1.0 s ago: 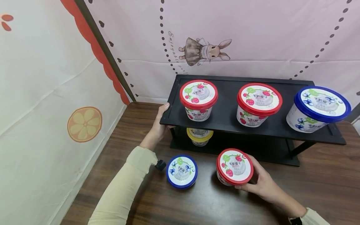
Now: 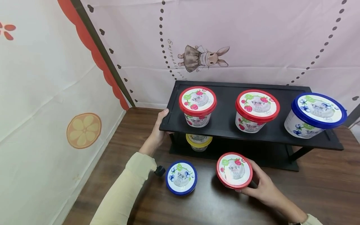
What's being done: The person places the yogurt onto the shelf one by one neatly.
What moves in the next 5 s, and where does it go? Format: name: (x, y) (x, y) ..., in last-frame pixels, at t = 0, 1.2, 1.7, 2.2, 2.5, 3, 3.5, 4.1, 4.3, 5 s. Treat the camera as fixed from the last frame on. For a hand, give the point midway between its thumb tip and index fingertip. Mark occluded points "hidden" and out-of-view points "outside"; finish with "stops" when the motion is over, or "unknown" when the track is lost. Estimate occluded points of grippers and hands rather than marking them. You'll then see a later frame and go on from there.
red-lidded strawberry yogurt cup: (234, 171) (244, 161) (245, 158) (247, 155) (249, 153) (248, 151) (246, 150) (244, 148) stops
right hand: (230, 170) (240, 160) (239, 157) (243, 153) (244, 151) (244, 148) (242, 147) (240, 143) stops

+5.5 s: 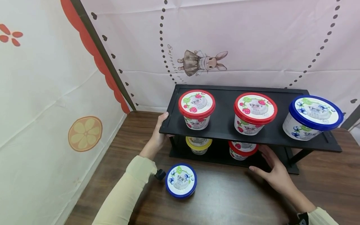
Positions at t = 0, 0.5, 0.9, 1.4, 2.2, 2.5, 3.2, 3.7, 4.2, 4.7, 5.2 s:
blue-lidded blueberry yogurt cup: (181, 181) (181, 181) (181, 181) (181, 181) (181, 181) (181, 181) (181, 181) (184, 181) (194, 175) (212, 171) (219, 171)
right hand: (247, 152) (247, 161) (240, 168) (218, 175) (190, 175) (185, 176) (178, 180) (181, 180) (190, 176) (207, 170) (215, 170)

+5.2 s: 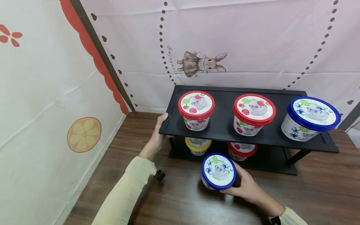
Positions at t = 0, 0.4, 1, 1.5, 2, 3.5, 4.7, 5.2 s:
blue-lidded blueberry yogurt cup: (218, 172) (225, 172) (237, 175) (246, 179) (253, 177) (277, 163) (278, 158) (277, 156)
right hand: (215, 171) (221, 171) (233, 174) (241, 177) (250, 175) (271, 164) (272, 156) (273, 154)

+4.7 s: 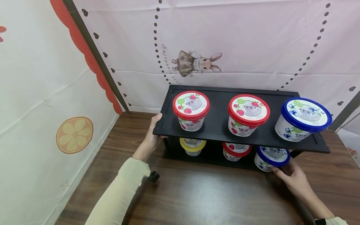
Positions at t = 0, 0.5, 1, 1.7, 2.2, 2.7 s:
right hand: (266, 156) (266, 154) (265, 152) (268, 155) (273, 162) unknown

